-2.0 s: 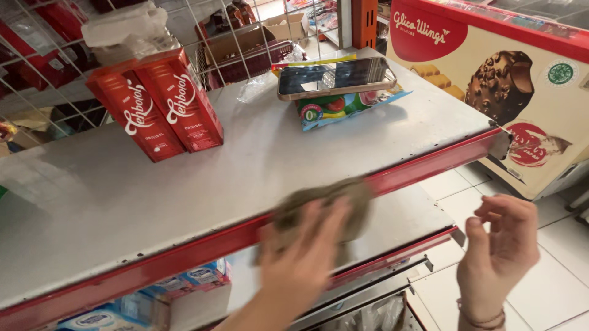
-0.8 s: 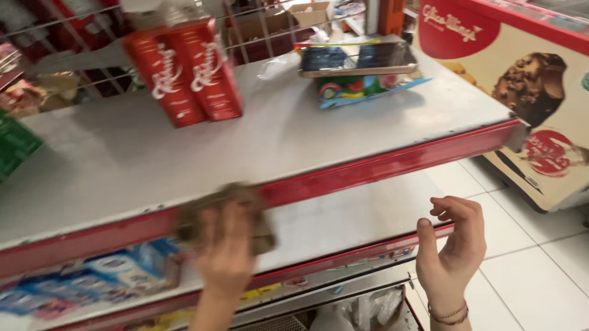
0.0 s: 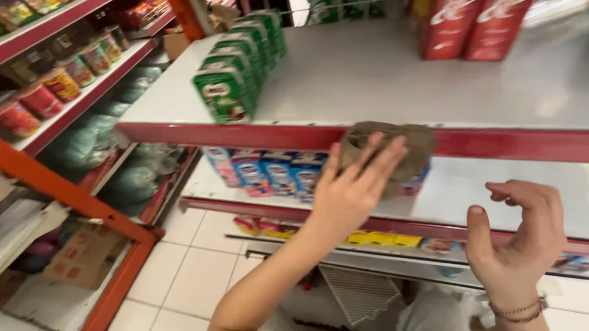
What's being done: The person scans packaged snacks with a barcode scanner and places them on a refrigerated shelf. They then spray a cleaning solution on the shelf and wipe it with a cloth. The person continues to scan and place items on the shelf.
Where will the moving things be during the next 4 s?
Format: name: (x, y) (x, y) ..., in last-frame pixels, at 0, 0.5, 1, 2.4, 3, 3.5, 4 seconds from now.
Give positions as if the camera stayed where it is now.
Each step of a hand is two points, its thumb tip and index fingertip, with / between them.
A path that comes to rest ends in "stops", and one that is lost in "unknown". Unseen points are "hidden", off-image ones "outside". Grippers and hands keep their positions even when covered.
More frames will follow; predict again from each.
olive green cloth: (388, 154) (269, 145) (163, 142) (204, 157) (197, 148) (369, 149) (552, 163)
left hand: (378, 172)/(402, 143) (264, 172)/(275, 137) (183, 174)/(164, 129) (214, 168)/(212, 145) (217, 170)/(202, 139) (378, 162)/(391, 127) (571, 172)/outside
right hand: (479, 207)/(494, 198) (327, 181)/(331, 165) (271, 171)/(268, 133) (311, 163)/(310, 168) (288, 151)/(287, 149) (415, 178)/(410, 153) outside

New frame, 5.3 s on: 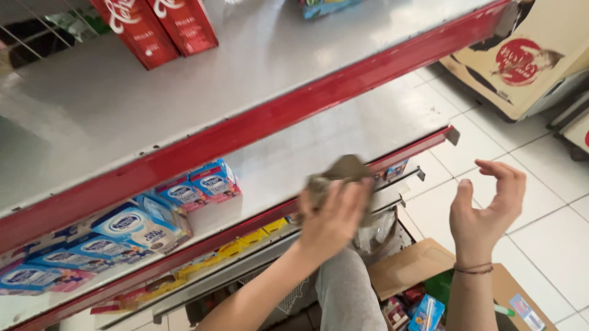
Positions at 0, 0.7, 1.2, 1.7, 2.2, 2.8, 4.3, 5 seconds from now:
olive green cloth: (339, 188) (405, 151) (374, 172) (199, 263) (181, 264) outside outside (102, 317)
left hand: (363, 204)/(368, 178) (417, 165)/(428, 137) (375, 192)/(384, 169) (211, 272)/(218, 251) (195, 277)/(194, 255) outside outside/(80, 323) outside/(103, 314)
right hand: (469, 186)/(476, 174) (433, 193)/(436, 182) (411, 202)/(412, 192) (293, 246)/(287, 232) (222, 275)/(215, 267) (142, 304)/(121, 295) (182, 305)/(162, 293) (190, 291)/(173, 281)

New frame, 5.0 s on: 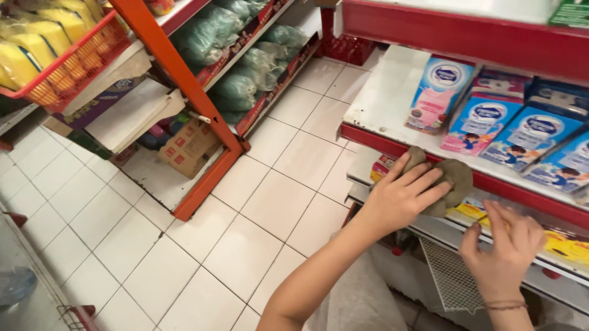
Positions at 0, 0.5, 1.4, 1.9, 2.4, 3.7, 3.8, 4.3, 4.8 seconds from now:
olive green cloth: (440, 182) (397, 168) (404, 169) (468, 198) (580, 226) outside outside outside outside
left hand: (427, 197)/(447, 182) (387, 177)/(399, 165) (408, 174)/(414, 161) (471, 220)/(480, 191) (577, 257)/outside outside outside unknown
right hand: (480, 227)/(486, 208) (481, 234)/(486, 216) (490, 236)/(497, 227) (498, 237)/(532, 222) outside outside outside outside outside

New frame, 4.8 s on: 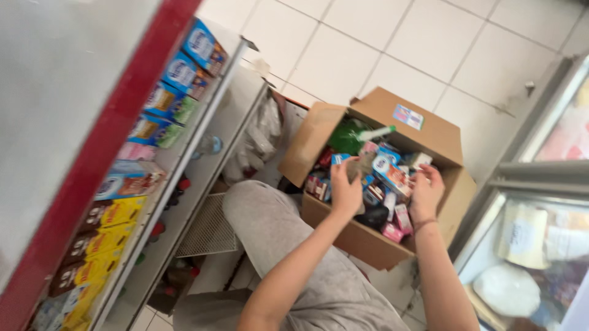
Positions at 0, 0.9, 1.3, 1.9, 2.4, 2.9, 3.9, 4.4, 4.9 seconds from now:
olive green cloth: (361, 167) (381, 181) (381, 181) (381, 181) (381, 181) hidden hidden hidden hidden
green checkered cloth: hidden hidden hidden (384, 135) (427, 139) (255, 233) (133, 325) outside outside
green spray bottle: (352, 138) (352, 138) (359, 144) (361, 141) (356, 154) (271, 226) hidden hidden hidden
left hand: (360, 173)/(359, 158) (369, 177)/(376, 156) (374, 166)/(381, 151) (357, 186)/(356, 168) (364, 195)/(355, 162) (264, 233)/(231, 208) outside outside outside
right hand: (419, 174)/(419, 167) (379, 162)/(379, 144) (370, 162)/(371, 149) (388, 161)/(382, 143) (429, 166)/(434, 155) (301, 274)/(284, 244) (143, 327)/(131, 309) outside outside

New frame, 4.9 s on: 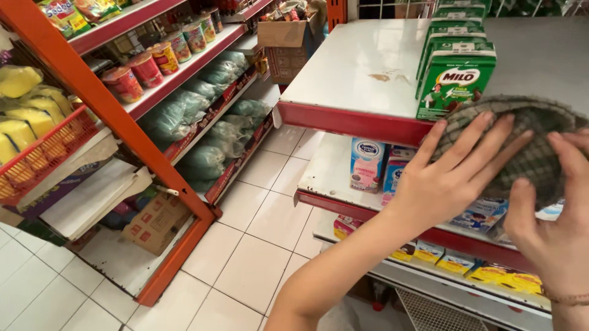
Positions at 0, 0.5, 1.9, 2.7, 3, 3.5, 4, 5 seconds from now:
green checkered cloth: (511, 147) (398, 134) (438, 150) (453, 165) (410, 157) (450, 158) (578, 172) outside
left hand: (491, 160)/(523, 127) (377, 153)/(391, 121) (415, 150)/(429, 121) (437, 159)/(453, 140) (396, 154)/(412, 137) (438, 164)/(453, 134) (583, 179)/outside outside
right hand: (528, 182)/(559, 144) (510, 172)/(542, 136) (515, 179)/(518, 182) (497, 172)/(514, 174) (519, 180)/(527, 182) (529, 184)/(530, 181) outside outside

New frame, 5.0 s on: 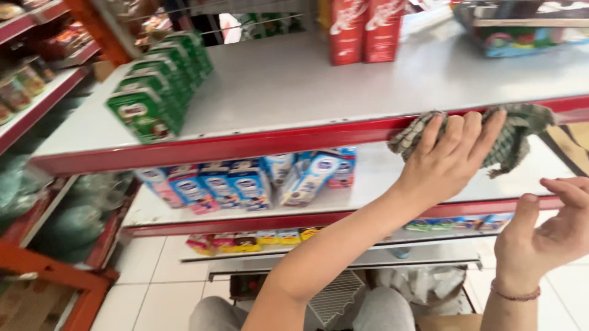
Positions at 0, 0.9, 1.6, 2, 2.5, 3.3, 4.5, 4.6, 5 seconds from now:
green checkered cloth: (479, 138) outside (448, 209) (499, 207) (532, 201) (329, 218) (215, 243) (256, 252) (240, 248)
left hand: (472, 143)/(495, 112) outside (447, 232)/(463, 217) (514, 226)/(525, 210) (535, 228)/(527, 224) (325, 238)/(339, 226) (225, 266)/(229, 250) (254, 270)/(264, 253) (236, 258)/(241, 239)
right hand: (529, 193)/(543, 186) outside (560, 275)/(567, 267) (538, 275)/(545, 267) (530, 280)/(536, 273) (386, 269)/(388, 258) (277, 259)/(274, 235) (271, 269)/(276, 240) (287, 264)/(279, 246)

